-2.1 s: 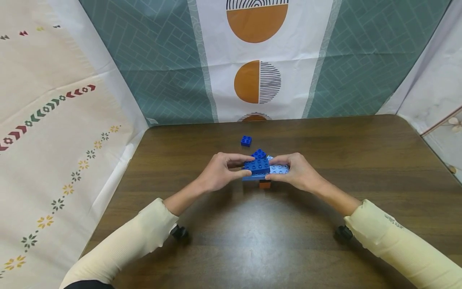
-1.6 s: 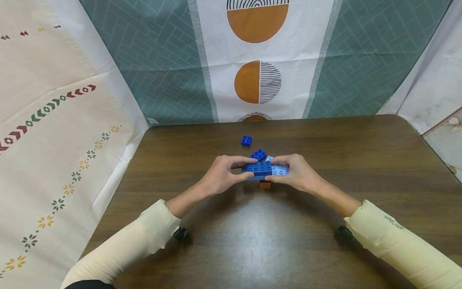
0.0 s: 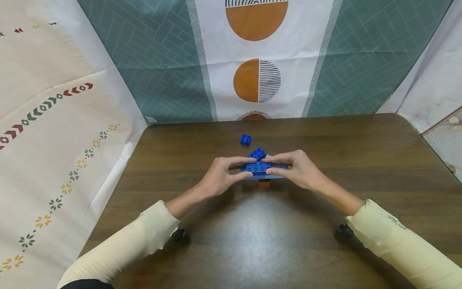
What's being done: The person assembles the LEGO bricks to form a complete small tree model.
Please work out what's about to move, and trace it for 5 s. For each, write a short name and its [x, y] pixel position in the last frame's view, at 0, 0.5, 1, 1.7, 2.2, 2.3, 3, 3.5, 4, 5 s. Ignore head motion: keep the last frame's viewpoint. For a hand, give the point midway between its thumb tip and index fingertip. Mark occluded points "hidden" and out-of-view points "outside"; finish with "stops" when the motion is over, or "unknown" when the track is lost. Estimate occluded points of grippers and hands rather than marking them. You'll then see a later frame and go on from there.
pale blue 2x2 brick: [269, 157] [269, 157] [269, 157] [269, 157] [269, 157] [269, 157] [269, 157] [270, 160] [277, 156] [280, 169]
right hand: [263, 167] [263, 167] [263, 167] [263, 167] [268, 157] [271, 150] [268, 156] [267, 157] [275, 155] [276, 167]

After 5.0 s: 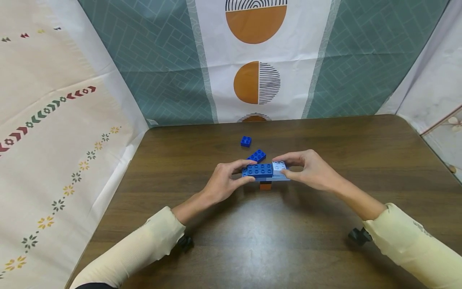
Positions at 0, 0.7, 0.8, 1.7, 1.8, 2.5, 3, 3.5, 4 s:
left hand: [254, 172] [254, 172] [254, 172] [254, 172] [253, 171] [248, 156] [252, 157] [251, 156] [246, 152]

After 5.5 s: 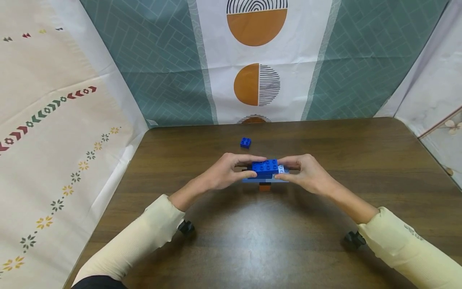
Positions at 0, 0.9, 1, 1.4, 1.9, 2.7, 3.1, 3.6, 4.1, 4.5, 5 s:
left hand: [259, 168] [260, 169] [260, 169] [260, 169] [261, 169] [260, 165] [259, 165] [240, 135] [238, 138] [244, 140] [246, 140]

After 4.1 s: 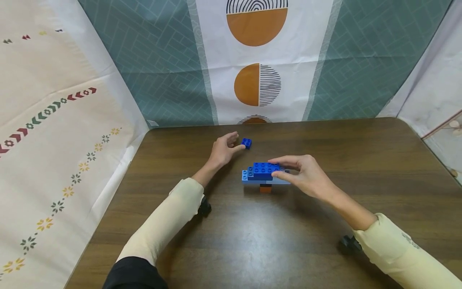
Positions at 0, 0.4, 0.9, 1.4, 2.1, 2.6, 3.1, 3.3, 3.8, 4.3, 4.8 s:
royal blue 2x2 brick: [247, 144] [246, 143] [246, 143] [245, 145] [253, 148] [260, 158] [264, 165] stops
left hand: [238, 139] [245, 140] [246, 141] [245, 142] [251, 147] [258, 156] [263, 164] stops

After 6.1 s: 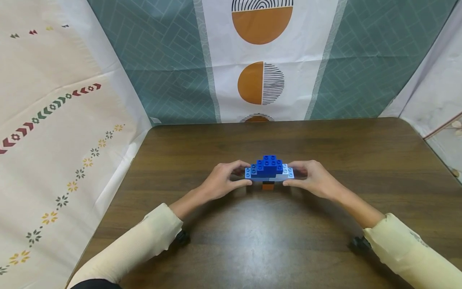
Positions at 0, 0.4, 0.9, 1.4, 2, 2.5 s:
medium blue 2x4 brick: [261, 175] [262, 175] [262, 175] [263, 173] [264, 160] [261, 156]
pale blue 2x2 brick: [284, 171] [284, 172] [284, 171] [285, 170] [282, 159] [278, 155]
royal blue 2x4 brick: [269, 169] [270, 169] [269, 169] [270, 167] [270, 154] [266, 150]
royal blue 2x2 brick: [270, 161] [270, 161] [269, 161] [270, 159] [270, 146] [266, 142]
LEGO tree base with orange trunk and light blue branches: [269, 181] [269, 180] [269, 180] [269, 179] [270, 171] [267, 167]
left hand: [249, 176] [246, 176] [243, 176] [244, 176] [245, 165] [244, 163]
right hand: [282, 177] [286, 177] [289, 175] [290, 174] [290, 166] [286, 162]

